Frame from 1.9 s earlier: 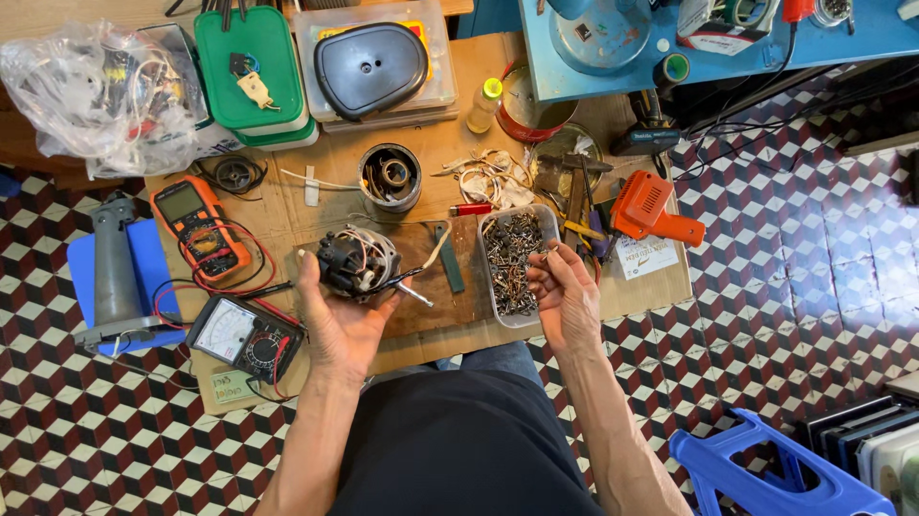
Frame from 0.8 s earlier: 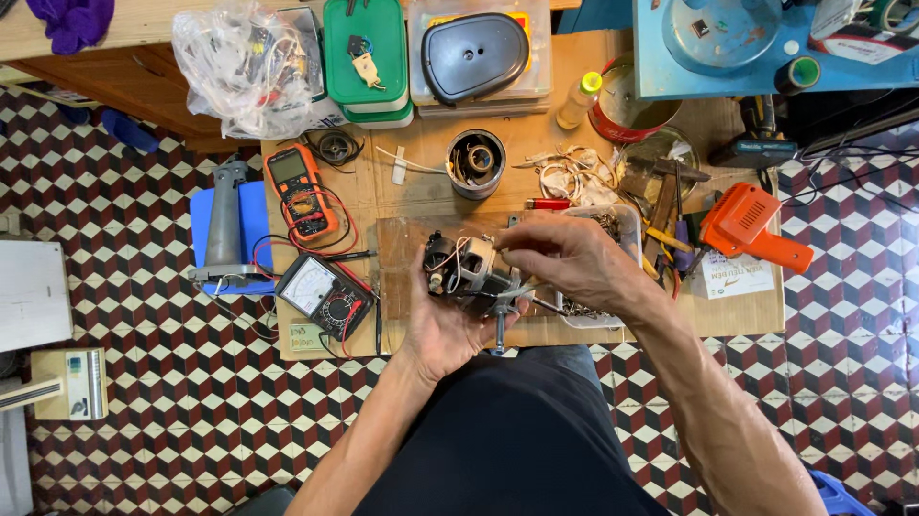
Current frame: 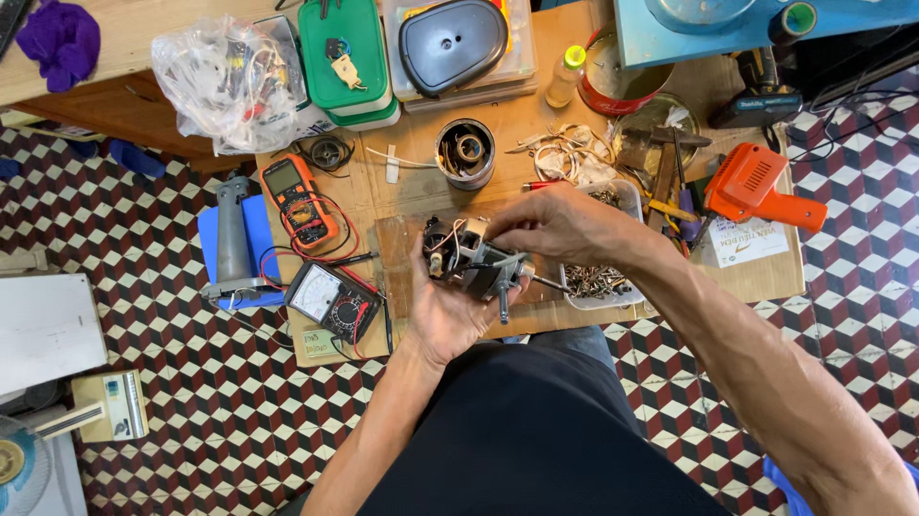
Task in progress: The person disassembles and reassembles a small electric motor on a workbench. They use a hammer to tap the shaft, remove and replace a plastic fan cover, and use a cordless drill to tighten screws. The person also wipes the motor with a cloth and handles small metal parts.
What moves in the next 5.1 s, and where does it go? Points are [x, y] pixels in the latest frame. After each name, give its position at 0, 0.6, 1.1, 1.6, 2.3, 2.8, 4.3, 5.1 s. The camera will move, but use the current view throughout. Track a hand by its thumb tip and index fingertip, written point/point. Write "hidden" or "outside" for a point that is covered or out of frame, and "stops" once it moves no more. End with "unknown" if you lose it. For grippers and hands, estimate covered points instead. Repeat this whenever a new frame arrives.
small electric motor with wires: [465, 257] [454, 246] [456, 242] [456, 242] [472, 229] [542, 175] [502, 234] [443, 226]
yellow and black cordless drill: [761, 90] [761, 90] [761, 90] [761, 90] [761, 90] [761, 90] [865, 122] [732, 306]
left hand: [412, 235]/[495, 235] [402, 227]/[480, 223] [401, 224]/[471, 222] [405, 230]/[468, 228] [422, 214]/[475, 210] [611, 117]/[634, 131] [465, 200]/[501, 185] [405, 214]/[443, 209]
right hand: [501, 246]/[487, 236] [483, 231]/[480, 224] [497, 239]/[496, 218] [494, 246]/[492, 231] [511, 267]/[507, 238] [598, 184]/[608, 172] [830, 127]/[827, 137] [708, 325]/[703, 285]

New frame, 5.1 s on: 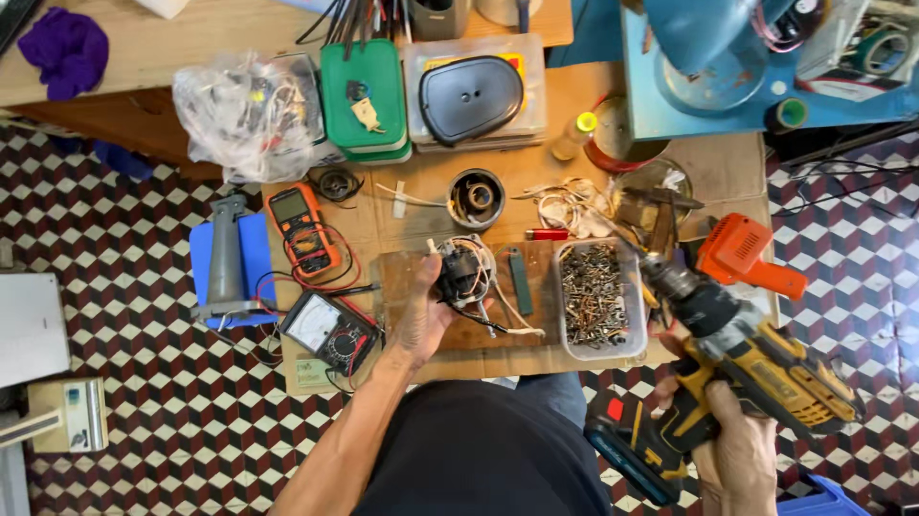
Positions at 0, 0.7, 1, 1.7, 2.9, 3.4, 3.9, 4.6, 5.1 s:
small electric motor with wires: [464, 272] [428, 270] [427, 270] [433, 270] [444, 262] [445, 265] [429, 265] [411, 260] [405, 262]
yellow and black cordless drill: [732, 370] [596, 377] [593, 372] [517, 406] [540, 318] [546, 289] [513, 281] [452, 241] [436, 246]
left hand: [431, 263]/[463, 254] [402, 264]/[420, 249] [402, 264]/[422, 245] [415, 279]/[410, 238] [441, 251]/[429, 234] [450, 244]/[424, 241] [420, 241]/[423, 239] [395, 233]/[421, 243] [385, 232]/[417, 239]
right hand: [709, 382]/[703, 343] [569, 402]/[572, 379] [569, 396]/[573, 375] [521, 429]/[541, 329] [515, 342]/[525, 315] [518, 312]/[530, 313] [491, 317]/[504, 285] [456, 284]/[469, 247] [450, 283]/[458, 235]

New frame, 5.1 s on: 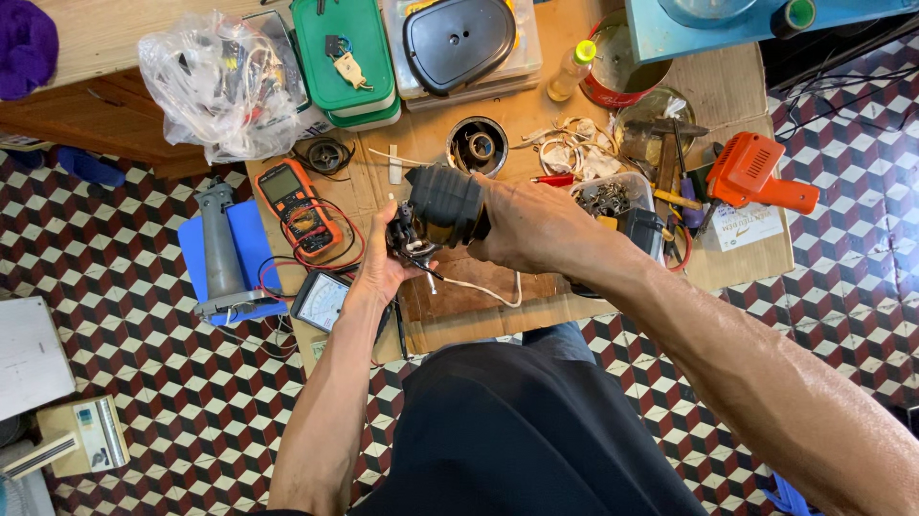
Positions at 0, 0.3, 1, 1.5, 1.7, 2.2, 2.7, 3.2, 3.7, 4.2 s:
small electric motor with wires: [411, 236] [418, 236] [467, 237] [465, 237] [466, 237] [465, 234] [465, 232] [465, 235] [465, 244] [467, 248]
yellow and black cordless drill: [457, 208] [532, 233] [622, 291] [617, 287] [613, 282] [612, 288] [620, 288] [612, 288] [601, 295] [587, 319]
left hand: [389, 205]/[420, 213] [393, 217]/[422, 222] [488, 249]/[445, 208] [486, 252]/[445, 208] [486, 253]/[447, 210] [493, 256]/[443, 205] [497, 258]/[443, 200] [497, 263]/[445, 202] [491, 271]/[453, 212] [490, 277]/[457, 216]
right hand: [474, 247]/[474, 196] [526, 277]/[533, 243] [584, 323]/[589, 311] [576, 317]/[578, 301] [571, 316]/[576, 301] [575, 318]/[574, 294] [575, 316]/[583, 310] [571, 320]/[578, 305] [591, 338]/[590, 319] [578, 343]/[571, 274]

